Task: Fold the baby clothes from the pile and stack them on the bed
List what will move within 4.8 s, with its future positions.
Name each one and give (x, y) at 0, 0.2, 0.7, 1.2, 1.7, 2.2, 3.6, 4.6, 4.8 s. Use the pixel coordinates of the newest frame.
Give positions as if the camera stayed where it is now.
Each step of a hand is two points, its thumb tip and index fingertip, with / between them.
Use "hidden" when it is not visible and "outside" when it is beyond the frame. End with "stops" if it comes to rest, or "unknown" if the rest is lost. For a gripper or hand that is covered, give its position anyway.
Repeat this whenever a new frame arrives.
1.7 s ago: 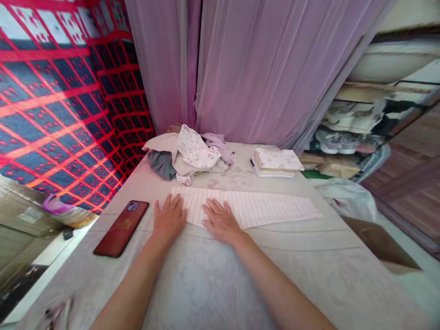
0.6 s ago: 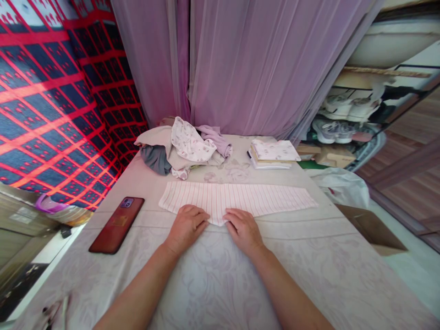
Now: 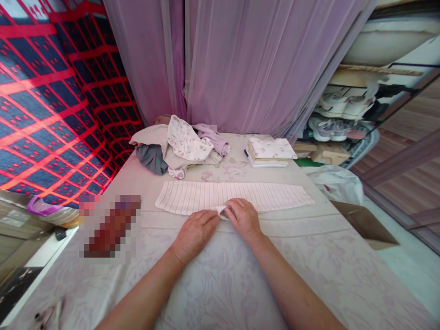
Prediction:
left hand: (214, 227)/(221, 219) (213, 227)/(220, 220) (214, 228)/(221, 223) (214, 228)/(219, 225) (214, 228)/(219, 226) (214, 229)/(218, 226) (220, 204)/(214, 202) (217, 208)/(216, 202) (215, 207)/(216, 204)
right hand: (227, 207)/(224, 207) (229, 210)/(224, 208) (223, 212)/(225, 213) (224, 214)/(224, 218) (225, 215)/(224, 217) (226, 200)/(226, 202) (221, 221)/(219, 214) (228, 224)/(227, 220) (241, 209)/(238, 204)

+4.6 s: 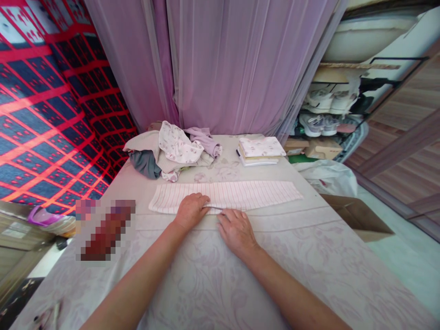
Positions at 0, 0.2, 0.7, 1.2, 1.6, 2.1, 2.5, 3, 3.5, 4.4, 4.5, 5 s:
left hand: (209, 207)/(208, 202) (207, 206)/(208, 204) (202, 209)/(207, 207) (190, 211)/(193, 210) (198, 211)/(198, 206) (202, 201)/(202, 201) (201, 205)/(200, 200) (195, 209)/(201, 204) (197, 210)/(202, 204) (200, 207)/(202, 201) (199, 205)/(201, 201) (194, 206)/(200, 205)
right hand: (219, 222)/(218, 218) (232, 207)/(229, 202) (235, 207)/(231, 209) (232, 210)/(229, 208) (219, 210)/(217, 206) (209, 204)/(209, 198) (211, 200)/(212, 197) (228, 207)/(225, 208) (229, 207)/(225, 207) (218, 206)/(215, 203) (218, 202)/(216, 202) (222, 205)/(219, 207)

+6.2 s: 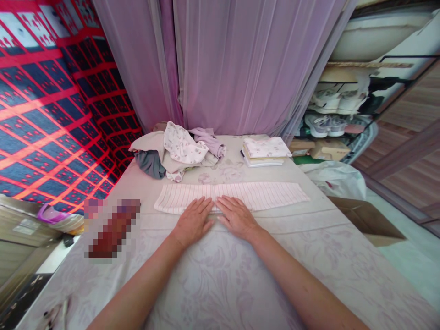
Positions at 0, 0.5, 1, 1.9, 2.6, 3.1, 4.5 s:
left hand: (212, 222)/(212, 204) (217, 221)/(214, 205) (219, 221)/(220, 205) (238, 207)/(239, 206) (245, 218)/(245, 202) (244, 218)/(242, 200) (218, 197)/(219, 188)
right hand: (220, 217)/(215, 204) (219, 222)/(217, 206) (291, 200)/(288, 193) (301, 190)/(299, 193) (293, 189)/(290, 180) (272, 191)/(272, 183) (267, 185)/(263, 177)

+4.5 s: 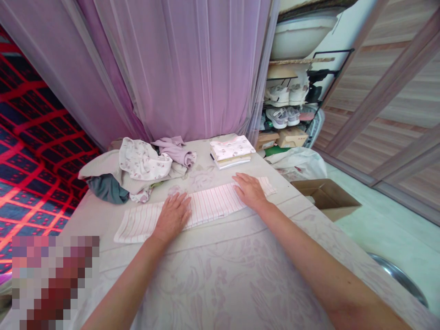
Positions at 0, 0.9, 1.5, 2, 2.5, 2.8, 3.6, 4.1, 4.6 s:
pink striped baby pants: (204, 204) (204, 204) (204, 204) (200, 209) (201, 211) (200, 211) (201, 211) (199, 212) (198, 214)
left hand: (189, 210)/(190, 199) (155, 229)/(157, 215) (144, 242)/(147, 234) (143, 238)/(146, 237) (139, 237)/(143, 235) (142, 235)/(142, 234) (138, 236)/(141, 234) (130, 244)/(140, 239) (130, 237)/(129, 237)
right hand: (236, 187)/(232, 179) (203, 220)/(198, 207) (173, 233)/(168, 219) (164, 234)/(164, 233) (166, 232)/(166, 230) (159, 236)/(160, 228) (163, 229)/(160, 227) (169, 235)/(161, 237) (167, 242)/(158, 238)

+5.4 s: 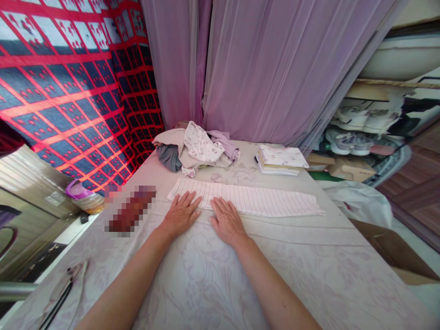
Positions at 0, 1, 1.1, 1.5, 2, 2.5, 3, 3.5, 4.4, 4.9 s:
left hand: (199, 211)/(201, 198) (216, 208)/(221, 205) (216, 207)/(220, 205) (217, 211)/(220, 206) (219, 213)/(224, 207) (218, 213)/(223, 207) (212, 202)/(213, 193) (210, 203)/(208, 192) stops
right hand: (211, 216)/(209, 201) (258, 213)/(254, 206) (261, 213)/(257, 210) (308, 207)/(319, 204) (312, 202)/(320, 202) (245, 200)/(241, 192) (249, 198)/(249, 189) (230, 198)/(233, 188) (311, 214)/(321, 212) (320, 204)/(328, 198)

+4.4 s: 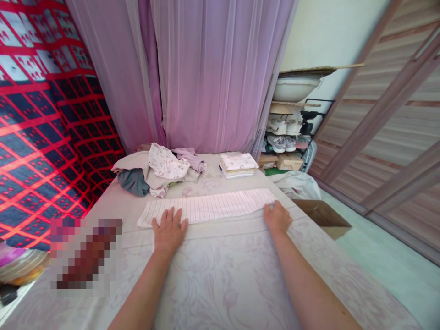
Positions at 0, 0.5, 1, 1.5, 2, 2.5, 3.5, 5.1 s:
left hand: (184, 220)/(180, 210) (184, 220)/(180, 210) (184, 220)/(181, 211) (184, 221)/(180, 210) (184, 221)/(180, 211) (184, 220)/(180, 210) (185, 221)/(181, 211) (152, 200)/(150, 203)
right hand: (268, 206)/(274, 201) (272, 195)/(277, 189) (276, 195)/(278, 188) (249, 199)/(249, 193) (270, 198)/(279, 200) (257, 193)/(260, 184) (226, 206)/(224, 203) (198, 234)/(193, 220)

